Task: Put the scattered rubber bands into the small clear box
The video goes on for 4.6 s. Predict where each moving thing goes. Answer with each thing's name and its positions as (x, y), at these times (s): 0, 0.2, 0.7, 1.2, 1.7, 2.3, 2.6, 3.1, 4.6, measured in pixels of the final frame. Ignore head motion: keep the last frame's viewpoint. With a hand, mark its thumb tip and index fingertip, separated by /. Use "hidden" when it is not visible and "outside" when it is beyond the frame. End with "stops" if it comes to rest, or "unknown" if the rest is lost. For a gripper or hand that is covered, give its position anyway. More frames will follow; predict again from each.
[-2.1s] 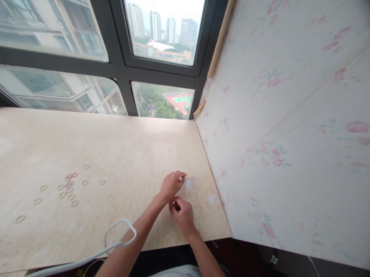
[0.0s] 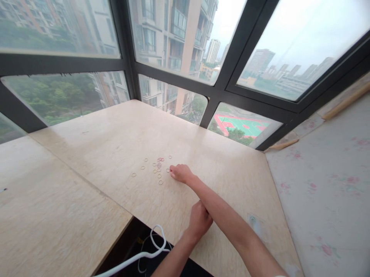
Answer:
purple rubber band: (169, 170) (168, 171) (176, 180) (245, 209) (271, 226) hidden hidden hidden hidden
purple rubber band: (158, 164) (158, 164) (158, 164) (158, 164) (158, 164) (158, 164) (158, 164) (158, 164) (265, 220)
left hand: (211, 209)/(213, 212) (211, 209)/(213, 212) (210, 208)/(212, 213) (213, 210)/(216, 211) (216, 211)/(217, 212) (211, 205)/(213, 205) (175, 174)/(174, 170) (159, 164)/(160, 164) (265, 219)/(267, 222)
right hand: (172, 173)/(172, 172) (172, 173)/(170, 169) (179, 183)/(177, 183) (243, 206)/(243, 208) (276, 227)/(271, 227) (250, 238)/(245, 237) (248, 240)/(245, 238) (249, 239)/(246, 237) (253, 236)/(247, 235)

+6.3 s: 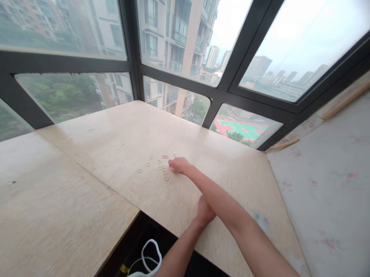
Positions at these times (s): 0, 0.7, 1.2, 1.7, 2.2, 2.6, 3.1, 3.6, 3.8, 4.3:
red rubber band: (164, 157) (164, 157) (164, 157) (164, 157) (164, 157) (164, 157) (165, 157) (165, 153) (176, 152) (253, 196)
purple rubber band: (169, 164) (228, 197) (286, 222) hidden hidden hidden hidden hidden hidden hidden
left hand: (221, 200)/(218, 202) (219, 196)/(220, 197) (222, 197)/(221, 196) (221, 196)/(221, 196) (208, 179)/(207, 179) (166, 155)/(167, 154) (169, 158)/(165, 161) (166, 155)/(165, 156) (176, 152)/(176, 153) (255, 198)/(255, 200)
right hand: (172, 169)/(171, 168) (228, 197)/(229, 196) (290, 221)/(288, 223) (283, 233)/(276, 229) (264, 246)/(258, 241) (260, 246)/(254, 241) (258, 245)/(254, 240) (259, 245)/(254, 240) (262, 245)/(255, 240) (265, 241)/(257, 237)

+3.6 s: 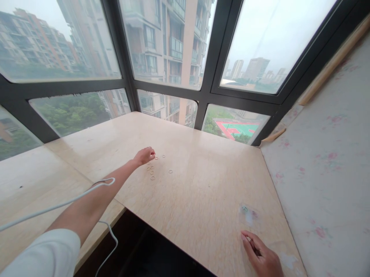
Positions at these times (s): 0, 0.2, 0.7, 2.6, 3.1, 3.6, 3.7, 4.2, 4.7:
red rubber band: (154, 155) (163, 152) (236, 187) hidden hidden hidden hidden hidden hidden
red rubber band: (157, 158) (157, 158) (157, 158) (157, 158) (158, 160) (167, 163) (169, 164) (208, 173) (261, 204)
left hand: (154, 155)/(154, 157) (162, 152)/(162, 153) (234, 188)/(235, 190) unknown
right hand: (243, 239)/(241, 236) (244, 237)/(241, 235) (248, 233)/(243, 231) (157, 161)/(156, 160) (160, 161)/(160, 162) (166, 164)/(168, 164) (169, 164)/(172, 164) (209, 173)/(210, 175) (264, 203)/(264, 206)

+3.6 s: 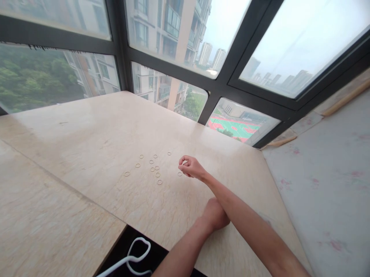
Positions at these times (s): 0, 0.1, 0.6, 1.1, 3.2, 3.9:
yellow rubber band: (160, 182) (160, 182) (160, 182) (160, 182) (159, 182) (173, 186)
red rubber band: (179, 165) (185, 168) (238, 185) (288, 217) hidden hidden
left hand: (230, 211)/(232, 215) (229, 211)/(230, 215) (229, 206)/(233, 209) (231, 202)/(233, 204) (159, 184)/(160, 186) (176, 182)/(173, 187)
right hand: (179, 167)/(180, 166) (185, 168)/(187, 167) (242, 185)/(239, 186) (292, 218)/(288, 219) unknown

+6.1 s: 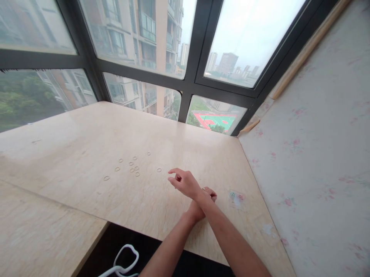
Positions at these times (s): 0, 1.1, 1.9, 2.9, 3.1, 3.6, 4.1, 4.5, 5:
yellow rubber band: (159, 170) (193, 177) (239, 200) hidden hidden hidden hidden hidden hidden
yellow rubber band: (149, 154) (149, 154) (149, 154) (149, 154) (149, 154) (148, 156) (150, 160) (173, 163) (226, 194)
left hand: (214, 197)/(216, 200) (211, 197)/(214, 198) (214, 197)/(216, 199) (154, 153)/(156, 153) (148, 154)/(149, 152) (147, 155)/(147, 158) (148, 161)/(146, 162) (171, 163)/(169, 165) (221, 195)/(223, 197)
right hand: (171, 178)/(169, 175) (194, 179)/(194, 179) (241, 201)/(238, 201) (230, 217)/(227, 216) (230, 217)/(227, 216) (230, 216)/(227, 216) stops

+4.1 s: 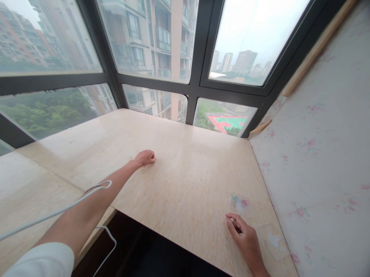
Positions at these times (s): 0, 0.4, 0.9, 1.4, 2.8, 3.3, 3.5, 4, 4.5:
yellow rubber band: (155, 159) (175, 162) (227, 197) (239, 203) hidden hidden hidden hidden hidden
yellow rubber band: (143, 171) (143, 171) (143, 171) (143, 171) (143, 171) (143, 171) (145, 171) (147, 171) (153, 169)
left hand: (153, 160)/(152, 161) (172, 162)/(171, 164) (219, 197)/(221, 199) (234, 201)/(235, 203) (192, 188)/(193, 191) unknown
right hand: (228, 219)/(226, 219) (228, 218)/(225, 219) (230, 218)/(226, 217) (232, 218)/(227, 217) (207, 202)/(206, 202) (145, 167)/(143, 164) (143, 168)/(143, 167) (150, 168)/(149, 170) (158, 172)/(156, 173)

